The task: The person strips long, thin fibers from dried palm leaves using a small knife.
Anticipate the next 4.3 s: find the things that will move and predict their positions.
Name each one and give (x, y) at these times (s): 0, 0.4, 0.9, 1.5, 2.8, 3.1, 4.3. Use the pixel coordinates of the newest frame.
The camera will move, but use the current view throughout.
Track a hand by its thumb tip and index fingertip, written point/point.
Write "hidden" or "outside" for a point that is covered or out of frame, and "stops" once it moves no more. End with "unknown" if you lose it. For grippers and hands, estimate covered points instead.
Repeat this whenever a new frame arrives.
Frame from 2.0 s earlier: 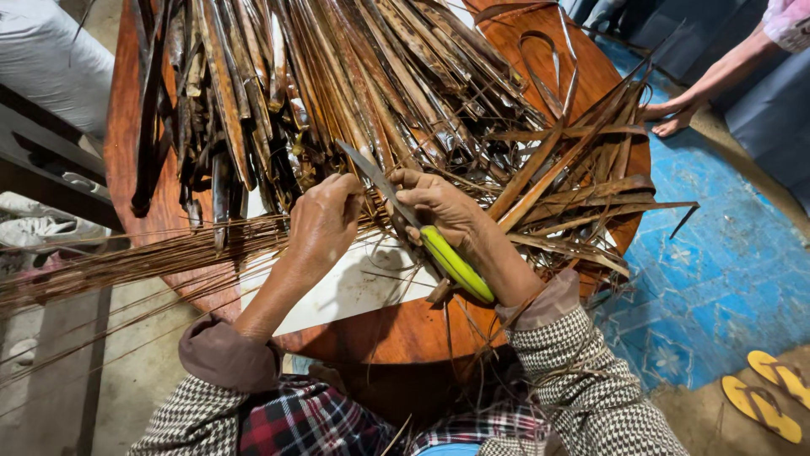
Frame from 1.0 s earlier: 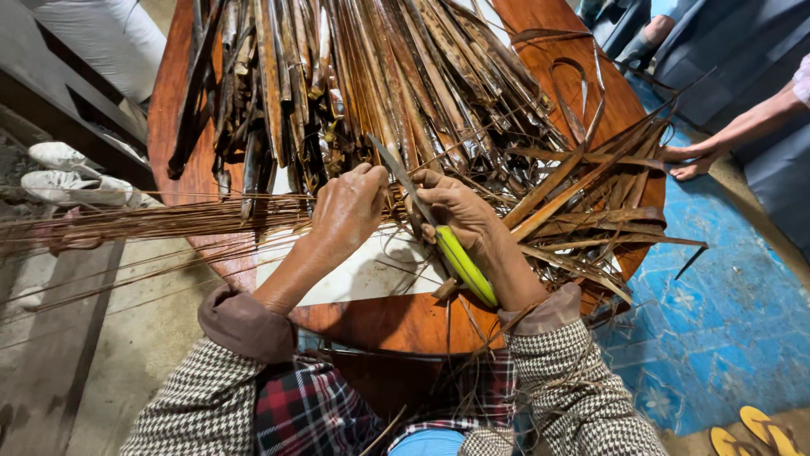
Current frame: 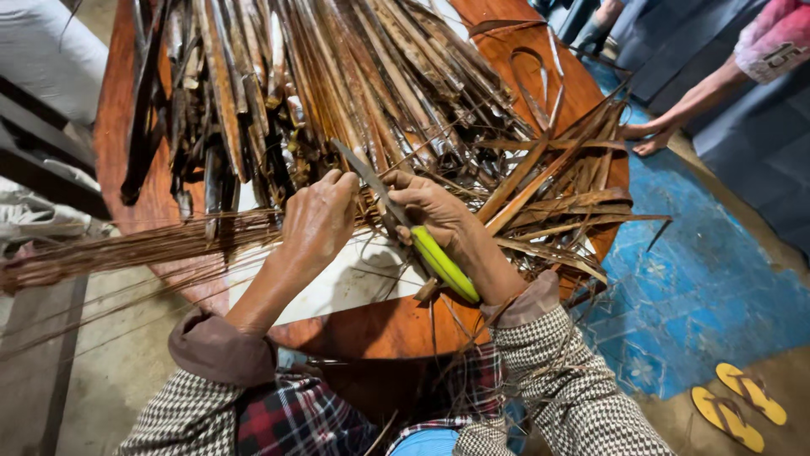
knife with green handle: (415, 228) (416, 228) (422, 224) (427, 216) (416, 222) (409, 226) (423, 218)
long thin palm leaf rib: (367, 186) (369, 182) (373, 181) (378, 182) (385, 180) stops
left hand: (350, 200)/(352, 196) (355, 199)/(355, 194) (356, 201)/(360, 191) (353, 201)/(358, 191) (362, 194)/(369, 187) stops
right hand: (386, 196)/(382, 181) (387, 196)/(379, 181) (398, 188)/(391, 177) (410, 179)/(405, 169) (396, 195)/(386, 186) (390, 194)/(376, 183) (404, 187)/(395, 177)

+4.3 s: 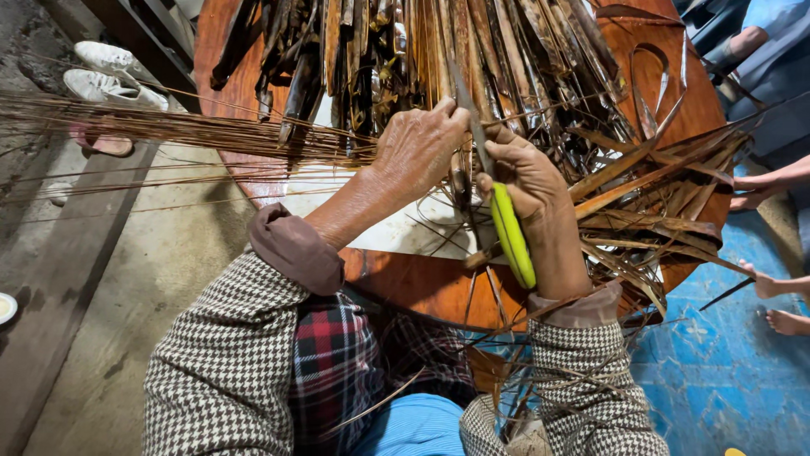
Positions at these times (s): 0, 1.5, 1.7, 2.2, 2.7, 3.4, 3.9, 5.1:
knife with green handle: (496, 184) (492, 188) (506, 173) (485, 190) (503, 180) (489, 189) (514, 172) (488, 191)
long thin palm leaf rib: (472, 125) (457, 123) (459, 121) (455, 127) (465, 129) (448, 128) (461, 125) (453, 124)
left hand: (440, 132)/(451, 131) (423, 127)/(443, 110) (417, 126)/(437, 113) (426, 130)/(436, 128) (422, 130)/(446, 114) (420, 118)/(423, 136) (428, 125)/(437, 131) (441, 130)/(441, 128)
right hand: (487, 146)/(481, 133) (482, 152)/(477, 124) (504, 140)/(504, 124) (472, 154)/(471, 132) (497, 145)/(503, 131) (476, 149)/(476, 129) (510, 138)/(509, 116) (475, 155)/(473, 125)

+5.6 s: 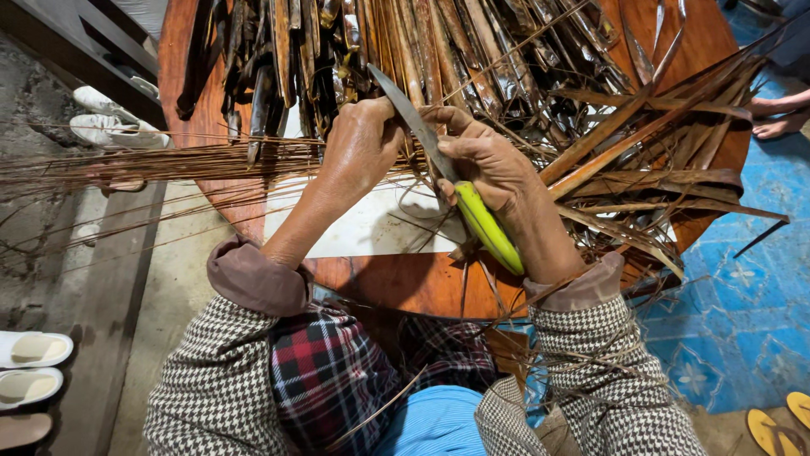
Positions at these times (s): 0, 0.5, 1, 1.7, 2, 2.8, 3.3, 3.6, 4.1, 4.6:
knife with green handle: (459, 182) (464, 175) (477, 165) (485, 155) (452, 185) (476, 168) (490, 156) (455, 188) (475, 167) (490, 157)
long thin palm leaf rib: (408, 122) (420, 125) (428, 122) (410, 117) (412, 121) (427, 124) (419, 126) (408, 135) (420, 127) (420, 127)
left hand: (404, 129)/(400, 135) (412, 131)/(410, 133) (412, 132)/(411, 137) (364, 131)/(360, 141) (389, 128)/(389, 142) (380, 127)/(378, 154) (344, 136)/(341, 162) (370, 142)/(371, 153) (364, 147)/(365, 152) (350, 150)/(351, 156)
right hand: (439, 145)/(428, 118) (444, 139)/(439, 119) (462, 128)/(458, 111) (475, 118)/(476, 99) (434, 149)/(428, 126) (466, 124)/(467, 115) (486, 119)/(483, 102) (438, 154)/(433, 133) (463, 134)/(463, 117) (484, 120)/(487, 106)

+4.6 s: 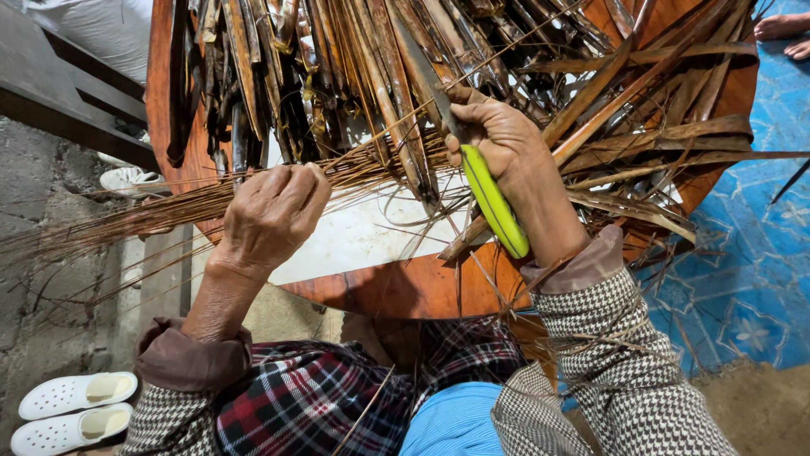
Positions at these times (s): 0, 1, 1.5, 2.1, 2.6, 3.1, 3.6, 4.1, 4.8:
knife with green handle: (466, 146) (459, 149) (446, 159) (440, 174) (445, 170) (459, 151) (438, 169) (456, 156) (443, 171)
left hand: (314, 169)/(317, 175) (313, 168)/(314, 183) (323, 155)/(324, 165) (357, 148)/(357, 158) (352, 157)/(353, 169) (305, 166)/(309, 178) (389, 136)/(387, 137) (367, 156)/(363, 164) (353, 149)/(352, 157)
right hand: (452, 111)/(452, 96) (447, 120)/(444, 98) (431, 126)/(429, 107) (414, 141)/(406, 123) (420, 134)/(412, 115) (446, 117)/(447, 99) (417, 134)/(413, 116) (444, 128)/(442, 109) (422, 137)/(419, 117)

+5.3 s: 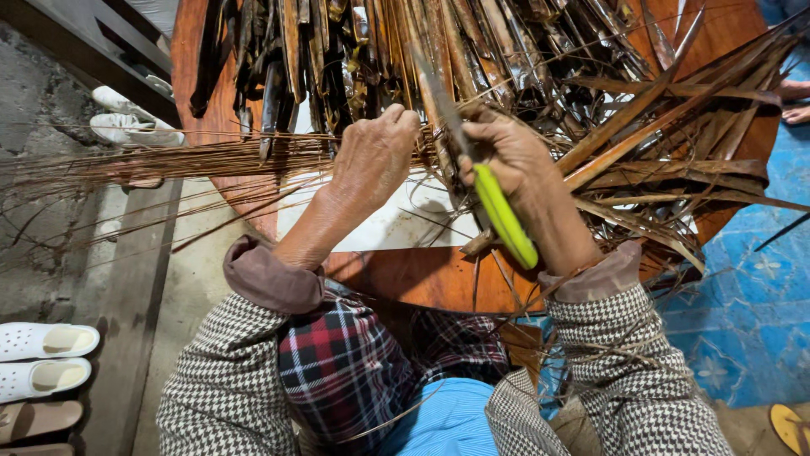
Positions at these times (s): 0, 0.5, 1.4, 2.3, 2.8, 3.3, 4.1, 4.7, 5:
knife with green handle: (478, 165) (509, 141) (481, 165) (485, 161) (521, 130) (472, 178) (497, 153) (497, 149) (484, 157)
long thin palm leaf rib: (428, 123) (411, 133) (415, 126) (421, 128) (391, 128) (424, 128) (413, 135) (392, 133) (449, 117)
left hand: (410, 137)/(407, 136) (358, 153)/(365, 159) (398, 136)/(395, 141) (397, 142)/(399, 143) (351, 149)/(346, 157) (402, 134)/(406, 141) (380, 145)/(384, 151) (354, 147)/(353, 149) (434, 133)/(440, 131)
right hand: (466, 131)/(464, 113) (503, 109)/(499, 96) (468, 127)/(466, 107) (469, 125)/(468, 109) (523, 95)/(522, 92) (447, 139)/(439, 120) (480, 118)/(480, 117) (490, 112)/(489, 105) (471, 123)/(468, 114)

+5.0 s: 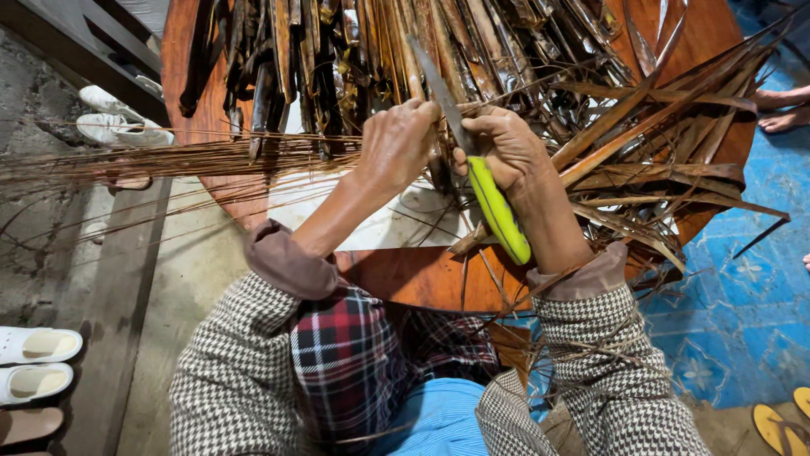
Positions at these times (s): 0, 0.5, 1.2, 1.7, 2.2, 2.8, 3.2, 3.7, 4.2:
knife with green handle: (473, 157) (465, 165) (494, 142) (500, 140) (465, 165) (476, 155) (498, 137) (459, 171) (488, 153)
long thin palm leaf rib: (439, 118) (414, 122) (399, 137) (378, 140) (382, 134) (398, 133) (382, 136) (391, 141) (394, 138)
left hand: (424, 134)/(430, 131) (398, 130)/(399, 132) (373, 148)/(379, 148) (357, 154)/(358, 156) (364, 149)/(369, 149) (386, 144)/(388, 147) (359, 148)/(362, 152) (367, 127)/(370, 152) (364, 136)/(368, 154)
right hand: (460, 124)/(457, 115) (447, 136)/(433, 113) (489, 119)/(486, 104) (493, 110)/(491, 95) (452, 134)/(448, 112) (464, 128)/(461, 111) (491, 113)/(491, 98) (443, 146)/(433, 123) (475, 125)/(484, 120)

